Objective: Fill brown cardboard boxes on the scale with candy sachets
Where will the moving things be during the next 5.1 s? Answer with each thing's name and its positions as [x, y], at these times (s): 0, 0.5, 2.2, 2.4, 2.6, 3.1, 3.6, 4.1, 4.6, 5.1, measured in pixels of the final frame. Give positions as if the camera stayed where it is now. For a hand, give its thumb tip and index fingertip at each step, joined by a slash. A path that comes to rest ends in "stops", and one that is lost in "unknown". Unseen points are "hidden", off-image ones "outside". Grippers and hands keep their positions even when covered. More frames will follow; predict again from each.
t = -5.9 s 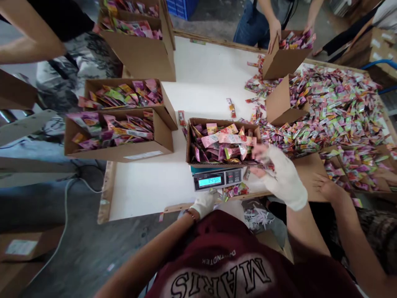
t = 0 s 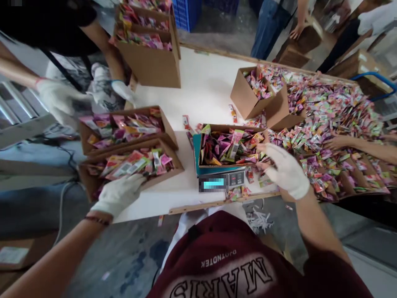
brown cardboard box of candy sachets: [130, 168] [155, 132] [152, 108] stops
brown cardboard box of candy sachets: [233, 147] [233, 147] [233, 147] [233, 147] [233, 142] [203, 142] [171, 141] [137, 140] stops
brown cardboard box of candy sachets: hidden hidden [303, 177] [303, 177] [303, 177] [299, 175] [255, 141] [225, 142] stops
long candy sachet: hidden hidden [264, 151] [274, 151] [294, 164] hidden hidden hidden hidden hidden
handful of pink and green candy sachets: hidden hidden hidden hidden hidden hidden hidden hidden [231, 139] [258, 130]
left hand: [141, 185]/[147, 182] [167, 147]/[167, 147] unknown
right hand: [259, 162]/[254, 150] [267, 151]/[264, 140] [266, 148]/[267, 152] [283, 146]/[282, 149] [305, 157]/[305, 156] [296, 172]/[301, 170] [261, 163]/[260, 164] [253, 157]/[253, 148] [226, 146]/[231, 128] [266, 136]/[267, 131]

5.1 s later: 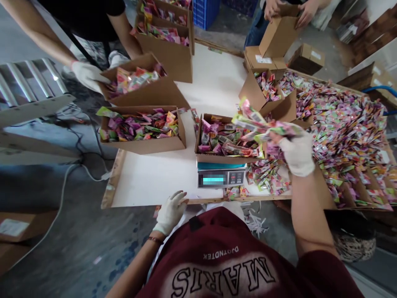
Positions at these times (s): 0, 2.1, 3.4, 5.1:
brown cardboard box of candy sachets: [230, 139] [228, 153] [149, 111] [155, 95]
brown cardboard box of candy sachets: [332, 184] hidden [235, 142] hidden
brown cardboard box of candy sachets: hidden hidden [332, 180] [311, 176]
left hand: [185, 200]/[187, 195] [213, 174]/[216, 177] [155, 121]/[150, 115] unknown

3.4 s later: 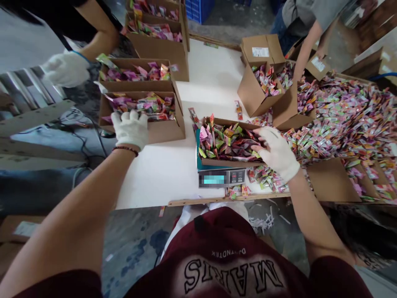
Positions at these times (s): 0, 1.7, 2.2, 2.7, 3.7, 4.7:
brown cardboard box of candy sachets: [141, 114] [143, 99] stops
brown cardboard box of candy sachets: [231, 143] hidden [143, 142] [141, 144] [135, 122] [134, 124]
brown cardboard box of candy sachets: [335, 180] [314, 173] [231, 138] stops
right hand: [254, 146]/[250, 134] [338, 174]/[337, 173] [242, 156]/[237, 157] [271, 154]/[261, 138] [269, 148]/[268, 129] [288, 138]/[297, 114]

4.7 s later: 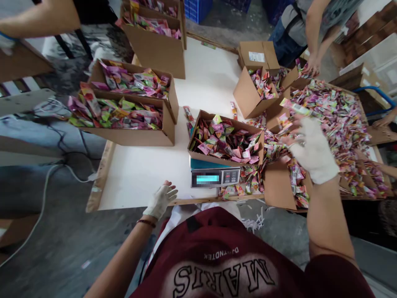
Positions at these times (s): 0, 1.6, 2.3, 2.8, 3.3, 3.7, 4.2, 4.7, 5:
brown cardboard box of candy sachets: [226, 141] [226, 141] [226, 141] [226, 141] [229, 141] [224, 142] [179, 148] [132, 155] [144, 140]
brown cardboard box of candy sachets: [288, 185] [288, 185] [288, 185] [288, 185] [296, 181] [300, 179] [272, 144] [231, 139] [231, 139]
left hand: [170, 182]/[173, 184] [172, 187]/[171, 187] [166, 150]/[165, 140] [218, 127]/[221, 124] [224, 112]/[224, 115] [232, 158]/[232, 151] unknown
right hand: [283, 139]/[291, 116] [220, 144]/[220, 141] [298, 152]/[303, 147] [278, 183]/[284, 180] unknown

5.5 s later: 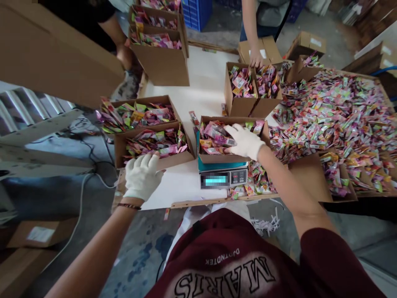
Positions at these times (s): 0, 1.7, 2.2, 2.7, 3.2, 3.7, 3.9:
brown cardboard box of candy sachets: [154, 147] [139, 143] stops
left hand: [162, 169]/[158, 157] [148, 159]/[146, 156] [147, 158]/[145, 156] [148, 156]/[145, 156] [149, 155]/[144, 156] [148, 159]/[145, 157] [145, 160]/[145, 155]

